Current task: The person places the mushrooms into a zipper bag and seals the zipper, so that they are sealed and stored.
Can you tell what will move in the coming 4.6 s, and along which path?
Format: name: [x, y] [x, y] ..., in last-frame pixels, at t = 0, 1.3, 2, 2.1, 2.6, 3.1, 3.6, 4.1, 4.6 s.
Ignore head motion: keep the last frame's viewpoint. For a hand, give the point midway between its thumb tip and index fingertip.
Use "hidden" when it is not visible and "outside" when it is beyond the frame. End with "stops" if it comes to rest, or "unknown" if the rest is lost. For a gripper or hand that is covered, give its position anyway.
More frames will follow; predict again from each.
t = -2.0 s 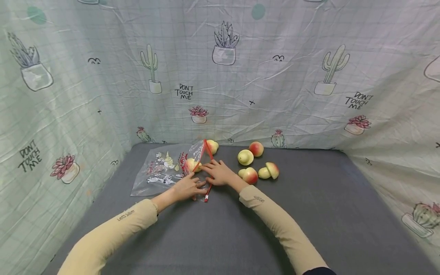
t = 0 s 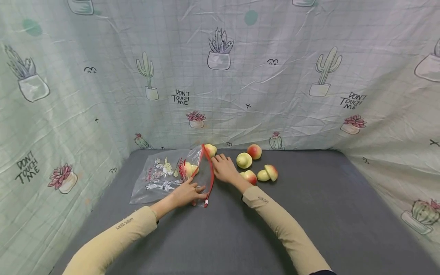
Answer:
yellow toy mushroom with red cap: [210, 150] hidden [211, 155] [212, 156] [213, 157] [216, 156] [219, 156] [216, 157] [214, 161]
right hand: [212, 165] [205, 150] [211, 154] [211, 156] [210, 158] [213, 157] [215, 156] [213, 158] [211, 162]

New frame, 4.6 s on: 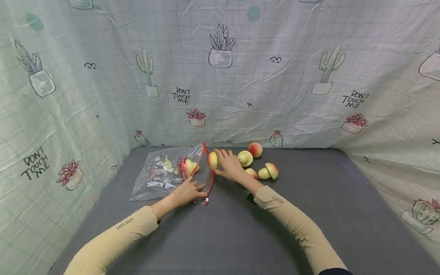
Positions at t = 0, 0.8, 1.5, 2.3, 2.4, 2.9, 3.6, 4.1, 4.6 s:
yellow toy mushroom with red cap: [214, 160] [209, 167] [207, 169] [204, 170] [204, 170] [205, 171] [206, 171] [204, 170] [202, 170]
right hand: [212, 160] [207, 168] [204, 170] [202, 171] [204, 170] [209, 173] [209, 173] [208, 173] [207, 176]

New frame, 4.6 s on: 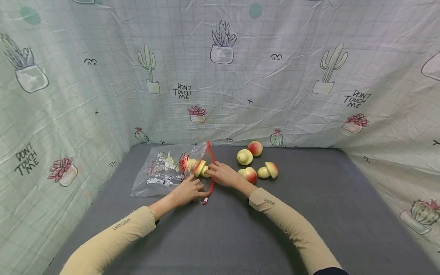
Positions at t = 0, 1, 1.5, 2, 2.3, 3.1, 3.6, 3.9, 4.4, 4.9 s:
yellow toy mushroom with red cap: [188, 163] [184, 161] [178, 161] stops
yellow toy mushroom with red cap: [201, 169] [196, 166] stops
right hand: [207, 175] [203, 175] [200, 175] [199, 174] [201, 175] [214, 177] [222, 178] [228, 179] [236, 176] [240, 177]

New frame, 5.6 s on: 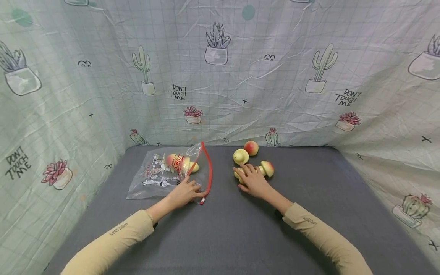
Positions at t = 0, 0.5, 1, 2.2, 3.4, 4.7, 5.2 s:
yellow toy mushroom with red cap: [243, 174] [243, 174] [243, 177] [243, 179] [239, 179] [225, 172] [222, 170]
right hand: [235, 178] [236, 177] [240, 179] [238, 181] [232, 182] [223, 172] [223, 172]

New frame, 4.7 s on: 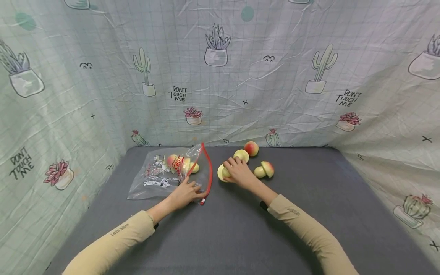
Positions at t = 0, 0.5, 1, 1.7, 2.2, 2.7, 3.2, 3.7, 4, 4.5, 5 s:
yellow toy mushroom with red cap: [225, 173] [221, 170] [217, 171] [208, 172] [205, 172] [203, 171] [205, 172] [204, 172] stops
right hand: [223, 173] [223, 172] [219, 172] [210, 172] [207, 173] [205, 174] [207, 174] [208, 177] [207, 177] [211, 181] [212, 182]

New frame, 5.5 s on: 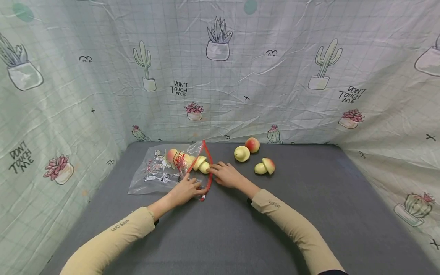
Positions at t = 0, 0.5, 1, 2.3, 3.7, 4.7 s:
yellow toy mushroom with red cap: [187, 160] [184, 160] [183, 160] [178, 158] stops
yellow toy mushroom with red cap: [201, 164] [198, 163] [196, 162] [192, 159] stops
right hand: [209, 175] [206, 173] [205, 174] [202, 172] [206, 174] [217, 173]

